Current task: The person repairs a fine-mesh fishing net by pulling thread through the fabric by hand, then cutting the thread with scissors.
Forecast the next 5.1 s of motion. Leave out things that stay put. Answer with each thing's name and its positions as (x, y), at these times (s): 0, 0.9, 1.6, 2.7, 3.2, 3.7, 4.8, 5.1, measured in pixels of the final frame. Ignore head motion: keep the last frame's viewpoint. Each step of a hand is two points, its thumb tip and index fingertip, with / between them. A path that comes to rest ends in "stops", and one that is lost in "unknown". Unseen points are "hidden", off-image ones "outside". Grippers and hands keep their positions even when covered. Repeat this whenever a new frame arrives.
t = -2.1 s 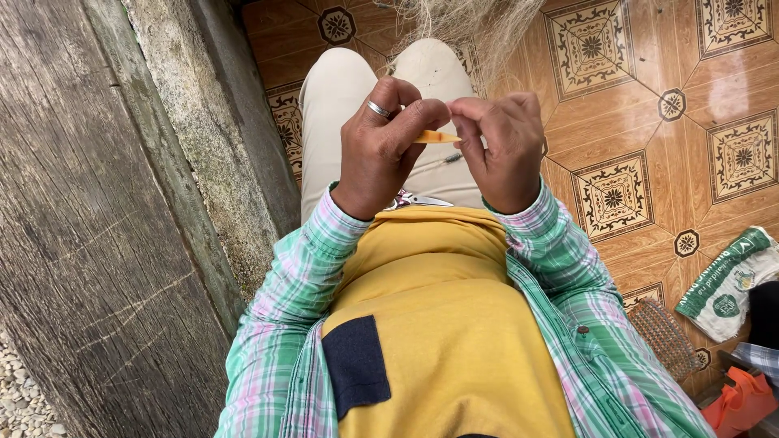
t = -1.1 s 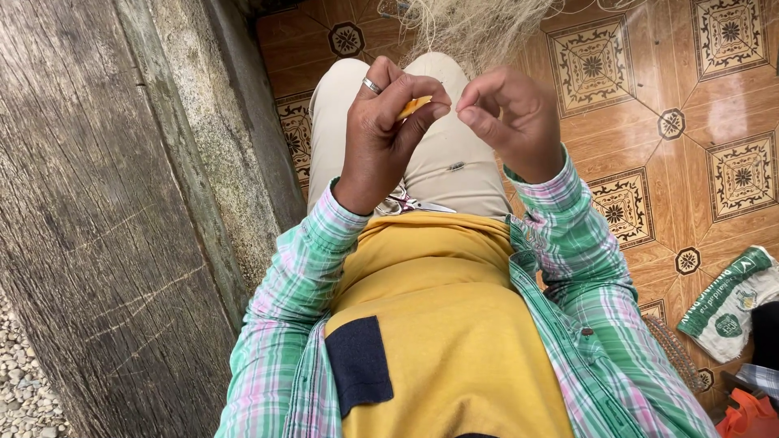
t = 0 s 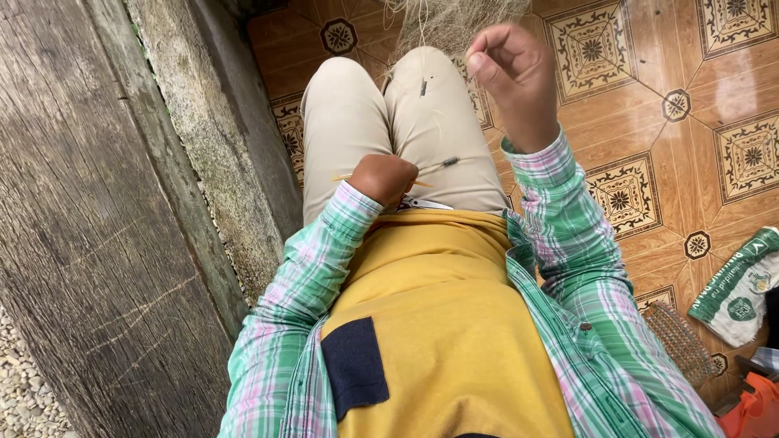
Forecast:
orange netting needle: (382, 181) (414, 165) (445, 153) (442, 149) (441, 151) (442, 150) (420, 176) (413, 177)
metal scissors with purple handles: (414, 203) (455, 149) (475, 145) (469, 135) (470, 136) (470, 134) (429, 197) (419, 206)
pale fine-mesh fishing net: (453, 22) outside outside outside outside outside outside outside
left hand: (396, 185)/(402, 189) (443, 174)/(441, 151) (453, 178)/(465, 138) (451, 162)/(462, 127) (451, 160)/(462, 127) (452, 158)/(462, 126) (403, 200)/(429, 175) (398, 199)/(414, 190)
right hand: (470, 52)/(470, 55) (531, 48)/(529, 56) (527, 87)/(533, 87) (510, 105)/(520, 109) (511, 110)/(517, 109) (510, 108)/(517, 107) (523, 83)/(523, 84) (537, 98)/(539, 97)

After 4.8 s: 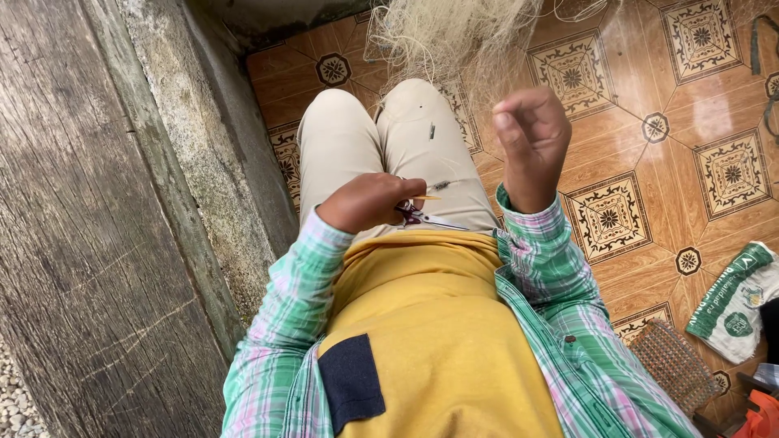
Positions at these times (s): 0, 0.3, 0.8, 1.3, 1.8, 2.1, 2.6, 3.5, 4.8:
orange netting needle: (411, 197) (405, 198) (394, 200) (400, 150) (407, 151) (381, 141) (342, 124) (329, 131) (368, 139)
pale fine-mesh fishing net: (456, 34) (461, 31) (468, 32) (447, 43) (450, 52) (449, 60) (437, 63) (434, 59) (441, 55)
left hand: (396, 220)/(420, 196) (392, 220)/(406, 211) (391, 223)/(393, 213) (426, 147)/(435, 120) (439, 154)/(444, 147) (408, 136)/(409, 138) (364, 111)/(372, 119) (338, 102)/(340, 115) (389, 123)/(387, 138)
right hand: (500, 111)/(501, 111) (515, 123)/(517, 122) (522, 114)/(524, 113) (494, 165)/(499, 160) (479, 182)/(485, 178) (501, 153)/(513, 124) (466, 144)/(479, 122) (438, 150)/(439, 129) (432, 139)/(432, 118)

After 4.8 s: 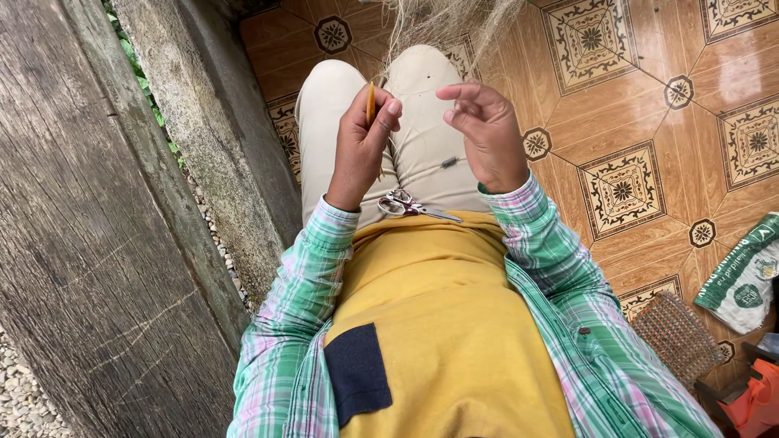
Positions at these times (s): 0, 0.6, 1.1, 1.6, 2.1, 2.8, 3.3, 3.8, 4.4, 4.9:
orange netting needle: (371, 119) (384, 121) (363, 119) (404, 115) (412, 128) (399, 136) (407, 136) (408, 137) (427, 147) (454, 146)
pale fine-mesh fishing net: (453, 19) (448, 14) (445, 11) (459, 13) (467, 19) (459, 23) (454, 23) (456, 20) (468, 5) (461, 12)
left hand: (395, 101)/(393, 117) (411, 107)/(408, 120) (372, 91)/(386, 73) (403, 118)/(424, 84) (409, 128)/(433, 117) (404, 127)/(429, 121) (411, 134)/(431, 122) (417, 132)/(433, 123) (451, 138)/(466, 127) (504, 189)/(521, 192)
right hand: (442, 116)/(442, 93) (444, 90)/(445, 77) (460, 114)/(458, 107) (470, 114)/(471, 105) (471, 112)/(467, 107) (462, 118)/(459, 114) (466, 116)/(462, 109) (462, 123)/(460, 117) (450, 137)/(453, 136) (445, 139)/(447, 132)

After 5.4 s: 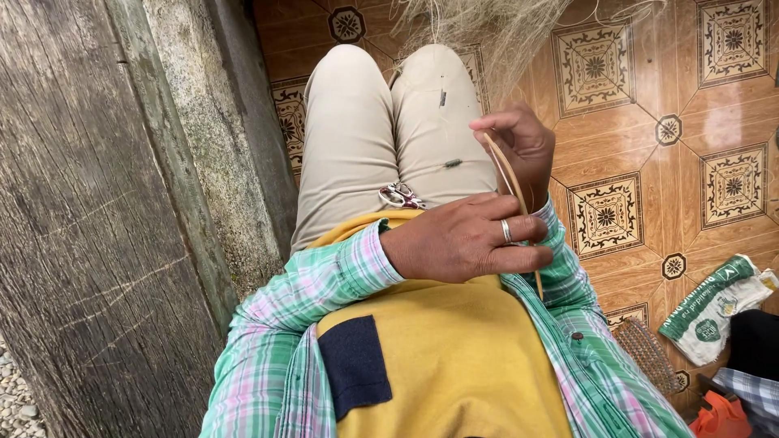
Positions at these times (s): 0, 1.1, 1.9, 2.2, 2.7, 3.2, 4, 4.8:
orange netting needle: (516, 201) (526, 240) (444, 131) (434, 126) (420, 122) (418, 118) (422, 126) (433, 127)
pale fine-mesh fishing net: (493, 24) (488, 28) (487, 29) (486, 32) (480, 32) (478, 33) (486, 40) (483, 43)
left hand: (529, 252)/(544, 255) (542, 288)/(550, 280) (466, 136)/(463, 116) (465, 135)/(455, 114) (455, 127)/(438, 116) (452, 122)/(434, 116) (456, 126)/(437, 125) (459, 141)/(450, 121)
right hand: (473, 128)/(477, 123) (522, 131)/(465, 133) (493, 163)/(474, 146) (476, 165)/(462, 152) (486, 144)/(483, 140) (479, 161)/(476, 158) (469, 138)/(468, 132) (475, 133)/(476, 131)

